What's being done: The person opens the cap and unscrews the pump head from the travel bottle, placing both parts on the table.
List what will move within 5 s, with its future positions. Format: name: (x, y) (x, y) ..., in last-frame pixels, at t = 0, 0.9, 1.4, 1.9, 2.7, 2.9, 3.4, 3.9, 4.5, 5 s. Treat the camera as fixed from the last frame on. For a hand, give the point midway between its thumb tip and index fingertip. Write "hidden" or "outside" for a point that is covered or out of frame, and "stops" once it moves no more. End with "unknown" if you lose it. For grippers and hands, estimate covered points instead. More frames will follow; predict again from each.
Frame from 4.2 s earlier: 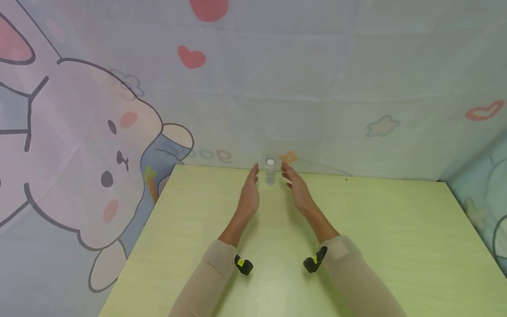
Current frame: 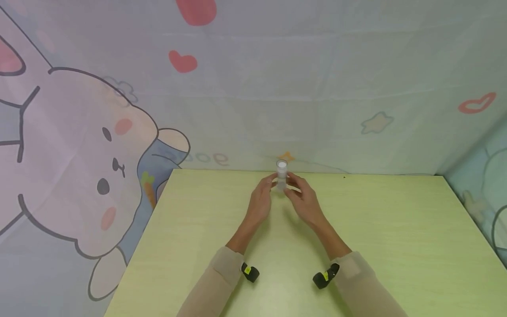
small clear travel bottle with white pump head: (282, 179) (290, 181) (295, 183) (299, 188) (302, 196) stops
clear plastic bottle cap: (282, 166) (291, 168) (296, 170) (300, 176) (304, 184) stops
left hand: (270, 175) (278, 177) (284, 179) (288, 184) (291, 191) (291, 191) (292, 192) stops
right hand: (283, 180) (291, 185) (296, 185) (301, 189) (305, 197) (305, 198) (306, 200) (307, 199) (306, 190) (302, 186)

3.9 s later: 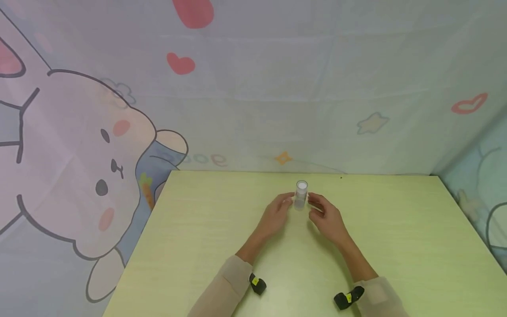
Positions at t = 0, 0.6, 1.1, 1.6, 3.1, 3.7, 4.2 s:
right hand: (304, 199) (304, 190) (299, 186) stops

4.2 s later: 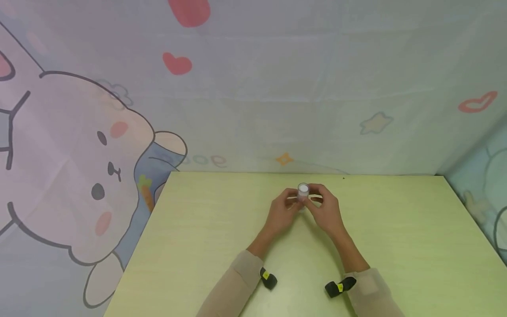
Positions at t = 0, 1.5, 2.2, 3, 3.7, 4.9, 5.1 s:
clear plastic bottle cap: (303, 189) (303, 189) (305, 187) (306, 186) (310, 183) (317, 180) (318, 180)
right hand: (298, 189) (298, 188) (300, 187) (301, 186) (304, 184) (311, 182) (312, 182)

